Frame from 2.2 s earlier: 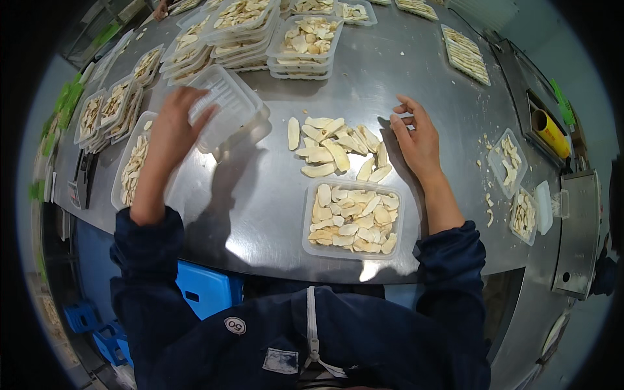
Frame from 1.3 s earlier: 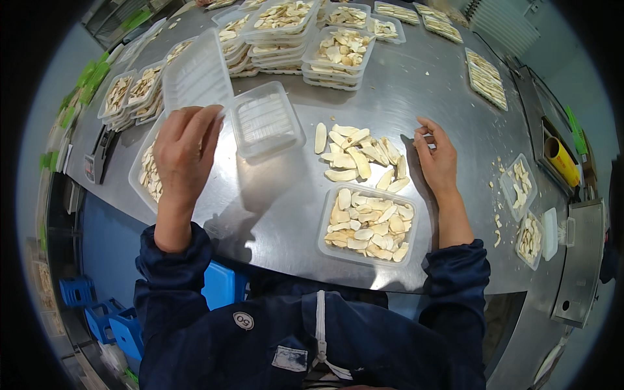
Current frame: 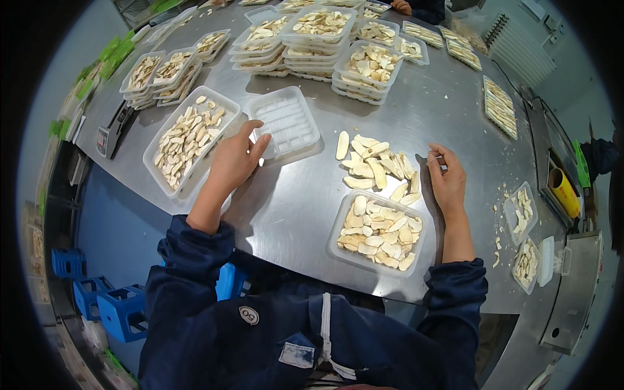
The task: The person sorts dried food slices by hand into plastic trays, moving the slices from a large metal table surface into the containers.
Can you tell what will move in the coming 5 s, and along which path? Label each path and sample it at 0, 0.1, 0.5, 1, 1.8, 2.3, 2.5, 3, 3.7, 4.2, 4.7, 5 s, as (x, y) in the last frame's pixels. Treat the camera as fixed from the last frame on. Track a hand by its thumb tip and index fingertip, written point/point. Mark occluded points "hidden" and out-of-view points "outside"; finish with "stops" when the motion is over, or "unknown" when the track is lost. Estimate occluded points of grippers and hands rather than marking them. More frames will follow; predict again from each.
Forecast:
empty clear plastic tray: (283, 123) (285, 122) (341, 122) (475, 163) (484, 163) stops
pale dried slice: (415, 182) (415, 182) (415, 182) (415, 182) (415, 182) (416, 186) (417, 187) (432, 219) (425, 220) (439, 228) (429, 230) (437, 229)
left hand: (268, 139)/(260, 129) (267, 138)/(263, 128) (297, 145)/(306, 136) (324, 148)/(335, 124) (331, 144)/(341, 124) (315, 142)/(322, 132) (325, 164)/(329, 161) (321, 167)/(326, 166) stops
right hand: (432, 157)/(431, 145) (431, 157)/(431, 146) (406, 171)/(415, 140) (489, 181)/(494, 179) (427, 219)/(428, 216) (415, 187)/(429, 174) (416, 185)/(428, 172) (434, 224)/(443, 205) (428, 228)/(434, 219) (429, 230)/(437, 218) (432, 242)/(439, 233) (442, 235)/(444, 231)

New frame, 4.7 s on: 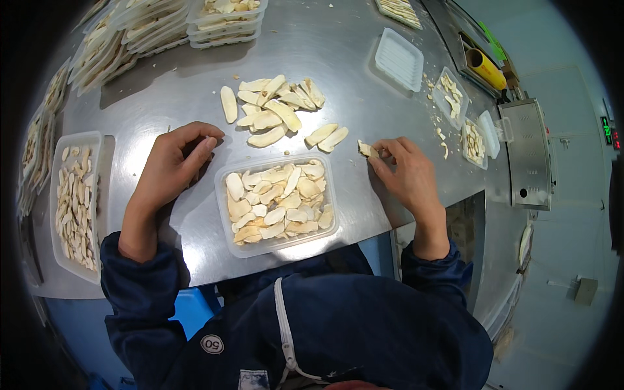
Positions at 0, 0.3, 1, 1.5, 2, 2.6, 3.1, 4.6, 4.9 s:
pale dried slice: (367, 149) (374, 146) (372, 146) (237, 181) stops
yellowish dried slice: (285, 114) (285, 114) (285, 114) (285, 114) (285, 114) (285, 114) (284, 106) hidden (303, 120)
left hand: (213, 142)/(219, 140) (218, 144)/(223, 142) (217, 142)/(222, 140) (222, 140)/(227, 136) (222, 141)/(227, 135) (218, 140)/(225, 130) (265, 116)/(275, 79) (173, 86)/(181, 70) (177, 86)/(184, 69)
right hand: (375, 160)/(379, 148) (384, 149)/(383, 144) (379, 155)/(386, 151) (261, 182)/(265, 167) (259, 183)/(260, 169) (315, 112)/(318, 85) (326, 93)/(322, 77) (263, 115)/(257, 104) (282, 91)/(284, 81)

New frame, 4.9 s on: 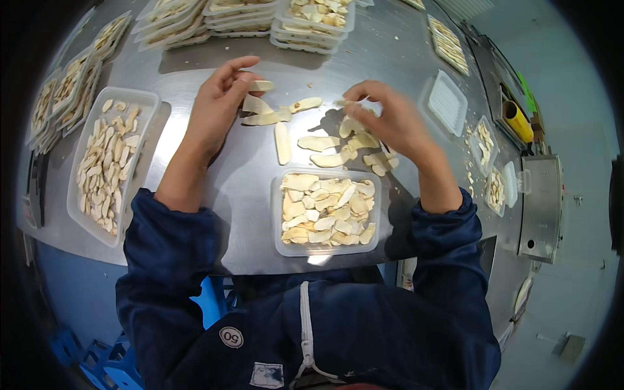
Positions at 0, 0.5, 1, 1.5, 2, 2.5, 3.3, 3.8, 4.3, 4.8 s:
narrow dried slice: (257, 86) (257, 86) (262, 88) (262, 89) (256, 96) (256, 101) (256, 101) (256, 101) (256, 101) (254, 107)
flat oblong dried slice: hidden hidden (384, 169) (396, 167) (410, 166) (413, 171) (407, 194) stops
slender dried slice: hidden (398, 125) (398, 125) (398, 125) (398, 125) (398, 125) (398, 125) (398, 122) (413, 132) hidden
left hand: (251, 75)/(258, 61) (240, 75)/(248, 61) (242, 77)/(250, 64) (244, 79)/(252, 67) (240, 77)/(246, 64) (240, 77)/(246, 65) (233, 78)/(240, 66) (236, 77)/(242, 65) (236, 77)/(242, 65) (259, 121)/(276, 81)
right hand: (351, 110)/(353, 101) (389, 170)/(391, 158) (394, 181)/(398, 164) (391, 178)/(396, 157) (409, 180)/(417, 165) (414, 184)/(420, 174) (408, 206)/(414, 196) (398, 147)/(400, 133) (410, 155)/(406, 139) (380, 123)/(373, 109)

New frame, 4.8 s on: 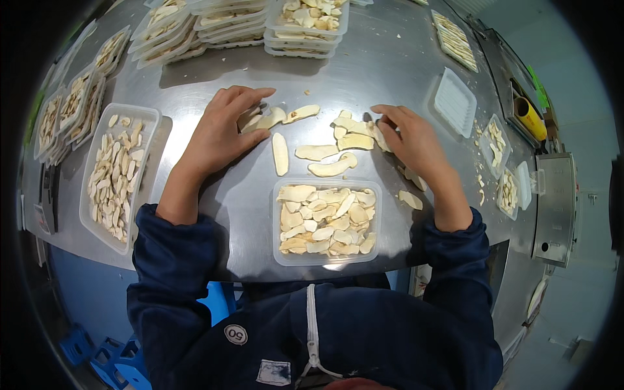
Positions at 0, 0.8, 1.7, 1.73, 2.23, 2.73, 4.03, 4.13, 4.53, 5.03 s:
narrow dried slice: (249, 120) (234, 129) stops
flat oblong dried slice: (410, 200) (410, 200) (405, 198) (406, 196) (407, 195) (353, 177) (311, 197) (308, 197) (294, 198) (294, 198)
left hand: (258, 131)/(271, 91) (235, 90)/(241, 76) (233, 98)/(238, 85) (233, 98)/(239, 85) (236, 98)/(242, 85) (239, 97)/(245, 84) (247, 95)/(253, 81) (246, 96)/(253, 82) (241, 96)/(247, 82) (239, 97)/(246, 85)
right hand: (380, 126)/(373, 112) (388, 134)/(379, 111) (413, 207)/(416, 196) (414, 206)/(416, 197) (413, 204)/(417, 199) (368, 190)/(373, 180) (314, 206)/(322, 202) (315, 205)/(322, 198) (429, 171)/(431, 166) (379, 152)/(379, 143)

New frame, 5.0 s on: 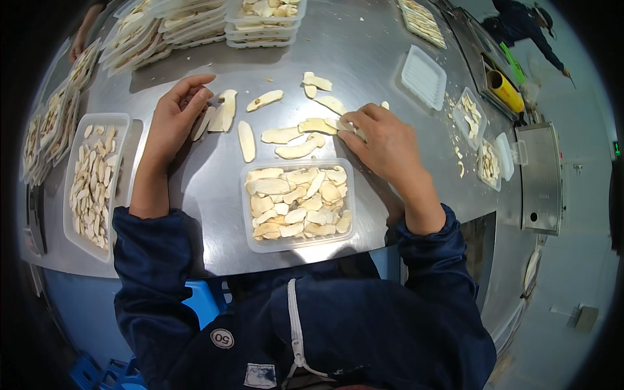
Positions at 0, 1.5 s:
right hand: (350, 131)/(349, 123) (391, 180)/(390, 160)

